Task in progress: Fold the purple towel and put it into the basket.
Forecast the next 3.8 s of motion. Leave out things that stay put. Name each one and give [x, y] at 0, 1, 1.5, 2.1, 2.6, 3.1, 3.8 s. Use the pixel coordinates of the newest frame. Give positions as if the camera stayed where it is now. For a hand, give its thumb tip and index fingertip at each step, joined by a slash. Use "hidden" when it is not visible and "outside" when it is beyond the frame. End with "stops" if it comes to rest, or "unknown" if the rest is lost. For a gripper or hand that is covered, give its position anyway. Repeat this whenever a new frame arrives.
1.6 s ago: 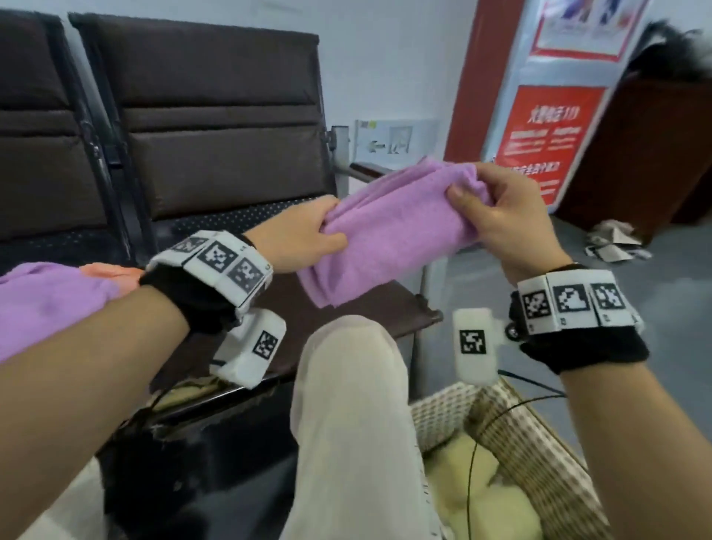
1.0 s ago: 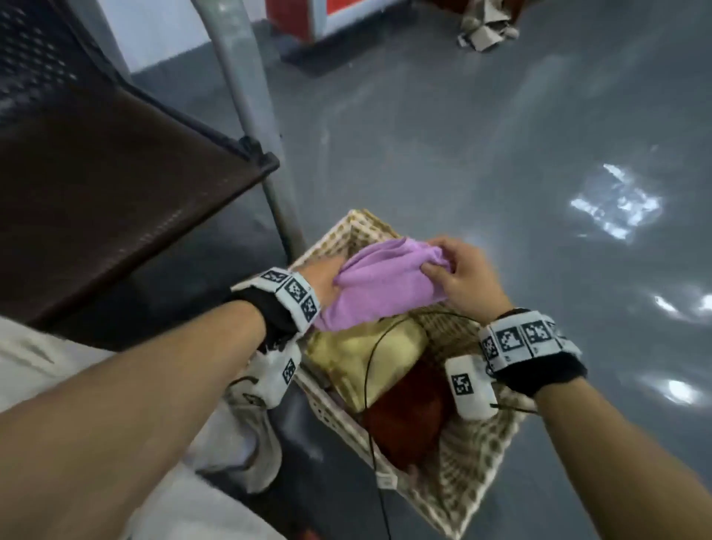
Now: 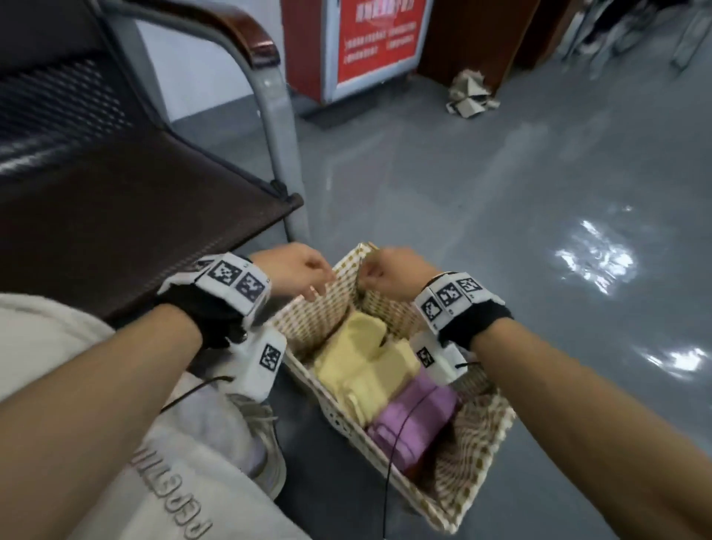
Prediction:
left hand: [331, 272]/[332, 281] outside outside outside outside outside outside
right hand: [363, 278]/[363, 279] outside outside outside outside [40, 308]/[2, 314] outside

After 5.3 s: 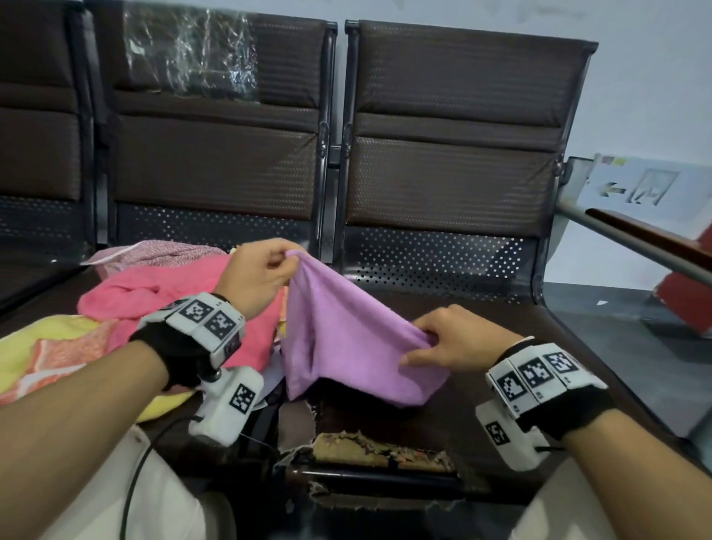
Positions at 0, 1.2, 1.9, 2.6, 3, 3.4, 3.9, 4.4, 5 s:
purple towel: [347, 337] [344, 351] [394, 322] [389, 333] [376, 349] [369, 354] [369, 364] [373, 366] [375, 356]
left hand: [294, 256]/[309, 261] [265, 261]/[270, 255] [275, 233]/[276, 239] [296, 226]/[301, 233] [336, 235]/[344, 237] [345, 261]/[355, 257] [360, 284]/[370, 277] [369, 288]/[383, 287] [345, 265]/[361, 276]
right hand: [398, 361]/[428, 354] [447, 325]/[457, 330] [536, 243]/[540, 247] [517, 257]/[515, 273] [431, 261]/[418, 256] [387, 274]/[377, 273] [364, 286]/[377, 287] [363, 285]/[387, 277] [419, 314]/[413, 280]

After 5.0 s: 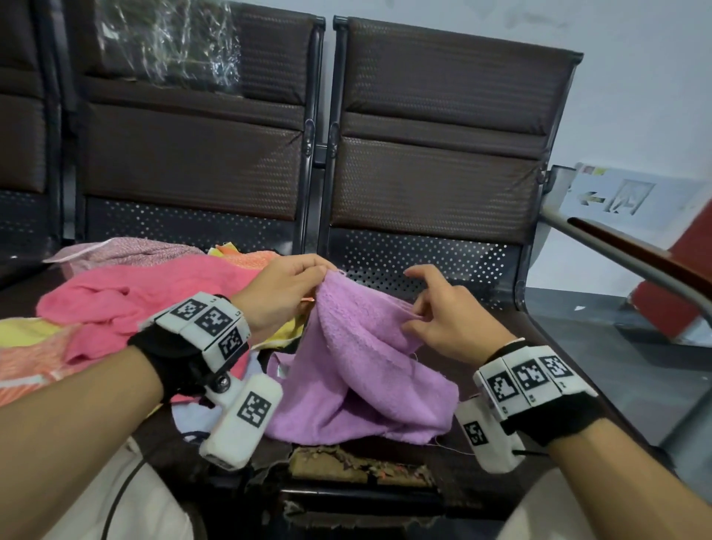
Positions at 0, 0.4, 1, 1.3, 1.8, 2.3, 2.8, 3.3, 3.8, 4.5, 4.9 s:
purple towel: [356, 367] [367, 374] [391, 388] [420, 338] [382, 207] [391, 456] [381, 399] [374, 397] [375, 389] [364, 369] [360, 373]
left hand: [327, 272]/[342, 284] [363, 246]/[352, 283] [352, 281]/[331, 296] [327, 145]/[334, 164] [345, 98]/[354, 103] [361, 416]/[358, 421] [342, 330]/[343, 331] [340, 355]/[335, 323] [348, 434]/[349, 414] [324, 352]/[326, 348] [323, 350]/[331, 341]
right hand: [402, 324]/[397, 288] [412, 318]/[422, 320] [473, 300]/[459, 303] [509, 127]/[510, 161] [486, 127]/[465, 135] [466, 394]/[450, 392] [424, 342]/[425, 348] [405, 370]/[409, 346] [438, 406]/[410, 396] [402, 358]/[409, 349] [390, 354]/[411, 369]

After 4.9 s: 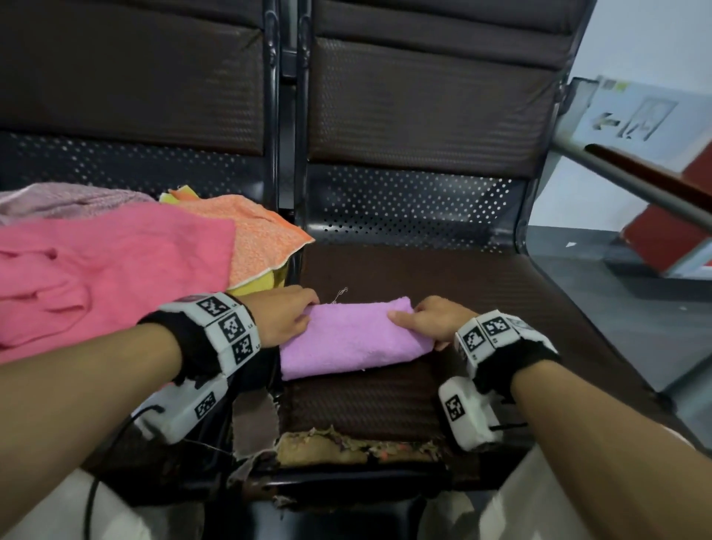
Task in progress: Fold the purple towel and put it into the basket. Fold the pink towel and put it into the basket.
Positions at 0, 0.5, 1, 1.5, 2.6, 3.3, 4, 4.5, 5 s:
purple towel: [353, 337] [342, 328] outside outside outside hidden hidden hidden hidden
pink towel: [106, 273] [106, 273] [106, 273] [106, 273] [106, 273] [106, 273] [106, 273] [104, 265] [336, 298]
left hand: [309, 314]/[318, 303] [360, 347]/[366, 307] [586, 285]/[561, 265] outside outside [267, 269]/[281, 260] [142, 298]/[154, 284] [235, 332]/[222, 284] [343, 255]/[337, 274]
right hand: [386, 314]/[409, 327] [385, 295]/[397, 262] outside outside outside [351, 252]/[341, 255] [186, 351]/[195, 340] [269, 220]/[275, 224] [408, 175]/[416, 183]

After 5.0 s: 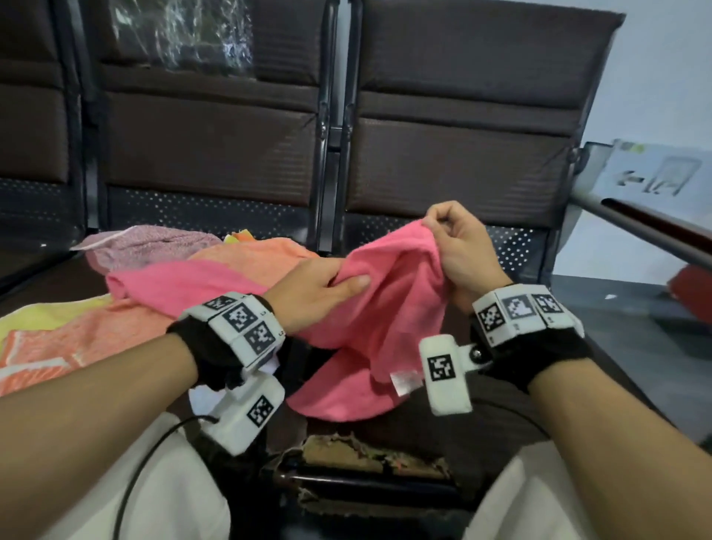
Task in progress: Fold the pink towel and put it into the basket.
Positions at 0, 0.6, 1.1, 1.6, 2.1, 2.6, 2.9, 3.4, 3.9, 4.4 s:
pink towel: [362, 317] [392, 320] [406, 339] [434, 319] [394, 371] [386, 365] [397, 365] [410, 364] [374, 323] [393, 310]
left hand: [368, 280]/[362, 295] [393, 248]/[404, 264] [379, 291]/[374, 296] [375, 286]/[364, 308] [378, 316]/[381, 319] [375, 423]/[374, 382] [393, 422]/[394, 405] [393, 300]/[391, 302] [371, 276]/[363, 255] [352, 269]/[344, 282]
right hand: [423, 220]/[427, 225] [429, 224]/[412, 240] [438, 287]/[435, 296] [497, 232]/[488, 233] [444, 334]/[456, 321] [422, 383]/[429, 374] [448, 339]/[446, 348] [439, 292]/[438, 283] [383, 266]/[385, 276] [440, 238]/[432, 243]

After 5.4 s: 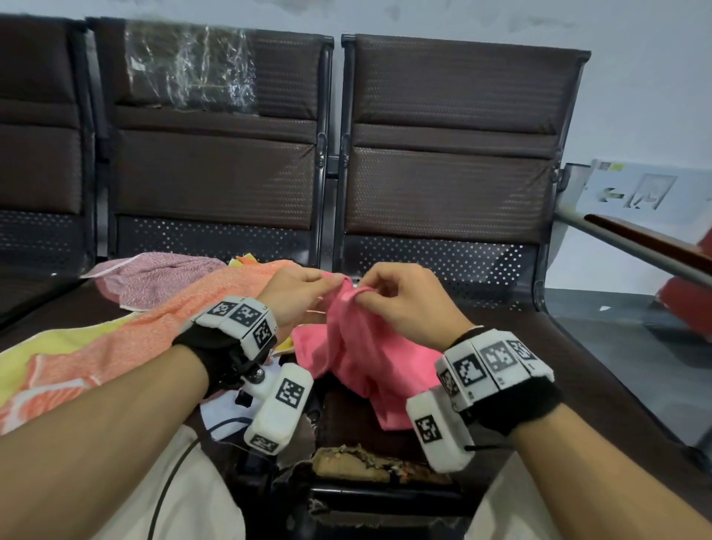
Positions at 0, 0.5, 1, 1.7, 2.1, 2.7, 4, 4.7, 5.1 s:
pink towel: [367, 351] [371, 353] [361, 335] [347, 345] [361, 386] [360, 383] [356, 343] [359, 344] [372, 325]
left hand: [342, 277]/[350, 288] [360, 276]/[367, 302] [284, 248]/[305, 262] [247, 263]/[248, 274] [317, 349]/[306, 360] [317, 355]/[308, 370] [238, 260]/[242, 270] [239, 260]/[245, 274] [267, 213]/[284, 224]
right hand: [353, 294]/[356, 300] [355, 291]/[363, 298] [390, 307]/[411, 313] [457, 340]/[466, 347] [464, 413]/[444, 424] [427, 396]/[443, 398] [505, 331]/[481, 330] [495, 315]/[514, 325] [505, 258]/[502, 249]

